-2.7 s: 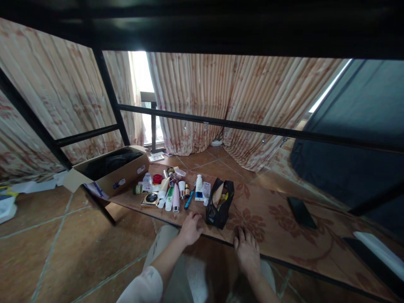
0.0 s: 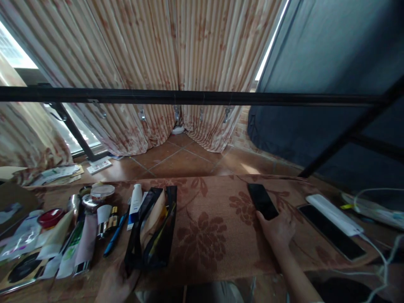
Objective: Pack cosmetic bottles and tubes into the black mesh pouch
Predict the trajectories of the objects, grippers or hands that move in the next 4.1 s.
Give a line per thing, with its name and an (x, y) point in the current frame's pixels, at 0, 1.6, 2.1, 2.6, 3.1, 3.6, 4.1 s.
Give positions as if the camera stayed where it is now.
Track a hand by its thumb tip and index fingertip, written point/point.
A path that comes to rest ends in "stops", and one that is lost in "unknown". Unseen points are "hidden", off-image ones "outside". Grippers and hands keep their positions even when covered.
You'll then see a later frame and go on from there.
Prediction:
black smartphone: (263, 202) (264, 232) stops
left hand: (137, 264)/(136, 266) (136, 269)/(139, 264) (137, 269)/(140, 264) (134, 273)/(141, 262) (135, 280)/(142, 261) (140, 274)/(143, 254) (144, 270)/(145, 258)
right hand: (259, 212)/(281, 209) (263, 227)/(265, 226) (267, 218)/(265, 219) (298, 244)/(296, 238) (206, 238)/(203, 237) (246, 249)/(243, 240) (275, 247)/(273, 238)

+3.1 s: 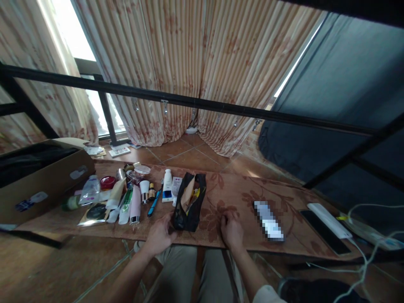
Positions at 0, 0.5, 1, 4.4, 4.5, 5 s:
left hand: (174, 233)/(177, 223) (176, 230)/(177, 219) (180, 228)/(178, 222) (179, 227)/(171, 228) (180, 227)/(172, 228) (184, 227)/(176, 219)
right hand: (224, 216)/(221, 217) (258, 227)/(254, 222) (278, 232)/(277, 227) (275, 224)/(281, 219) (274, 226)/(277, 222) (232, 214)/(229, 216)

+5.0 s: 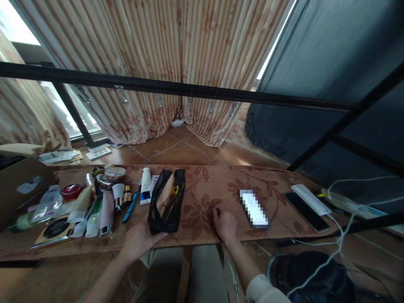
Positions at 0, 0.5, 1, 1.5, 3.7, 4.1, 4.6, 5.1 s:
left hand: (163, 230)/(156, 222) (168, 230)/(161, 218) (169, 232)/(158, 211) (170, 232)/(159, 214) unknown
right hand: (216, 209)/(213, 210) (215, 211)/(215, 213) (216, 212)/(216, 214) (216, 213)/(215, 213) (214, 215)/(211, 216) (215, 212)/(213, 212) (210, 216)/(210, 213) (194, 223)/(194, 220)

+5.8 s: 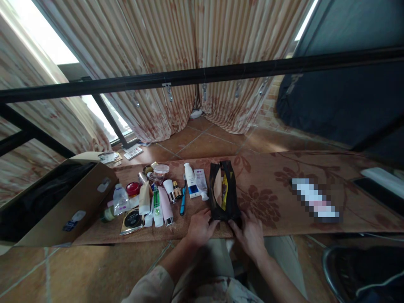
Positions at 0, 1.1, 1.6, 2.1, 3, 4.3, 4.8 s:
black mesh pouch: (224, 194) (225, 193) (224, 191) (235, 179) (238, 179) (235, 191) (236, 193)
left hand: (219, 220)/(218, 219) (220, 221)/(216, 220) (218, 220)/(217, 218) (252, 223)/(258, 205) (217, 166)/(220, 169) (220, 219)/(226, 202) (221, 213)/(230, 198)
right hand: (231, 219)/(236, 215) (228, 219)/(227, 228) (229, 221)/(227, 226) (262, 210)/(261, 206) (242, 198)/(243, 193) (247, 195)/(238, 192) (248, 197)/(240, 195)

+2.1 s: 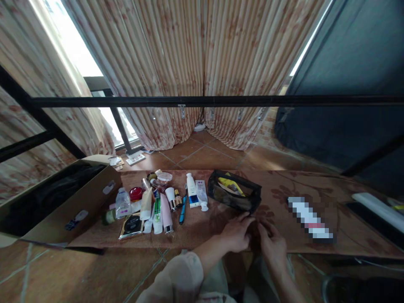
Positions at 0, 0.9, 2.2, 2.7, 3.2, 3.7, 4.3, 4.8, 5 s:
black mesh pouch: (234, 192) (237, 192) (234, 204) stops
left hand: (250, 237)/(255, 220) (219, 178)/(221, 181) (218, 230)/(225, 214) (219, 224)/(229, 209) (224, 233)/(224, 207) (228, 235)/(224, 207) stops
right hand: (259, 225)/(259, 221) (240, 211)/(241, 206) (245, 208)/(237, 205) (246, 210)/(238, 208) (251, 230)/(247, 227) (237, 236)/(235, 239) (238, 238)/(234, 241) stops

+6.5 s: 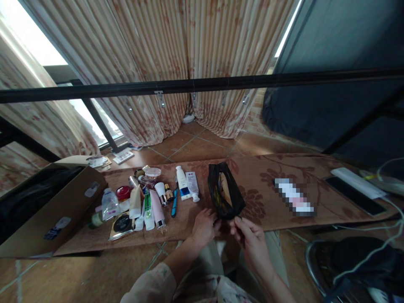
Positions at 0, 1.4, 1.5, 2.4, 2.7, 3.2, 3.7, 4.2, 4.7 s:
left hand: (219, 221)/(219, 223) (221, 222)/(215, 201) (221, 222)/(214, 199) (221, 224)/(213, 200) (221, 223)/(214, 200) (220, 222)/(216, 219) (218, 221)/(218, 223) stops
right hand: (236, 219)/(231, 226) (244, 211)/(241, 207) (240, 215)/(237, 205) (236, 221)/(232, 208) (237, 221)/(232, 209) (236, 221)/(233, 211) (236, 219)/(233, 213) (236, 219)/(232, 213) (235, 220)/(234, 210)

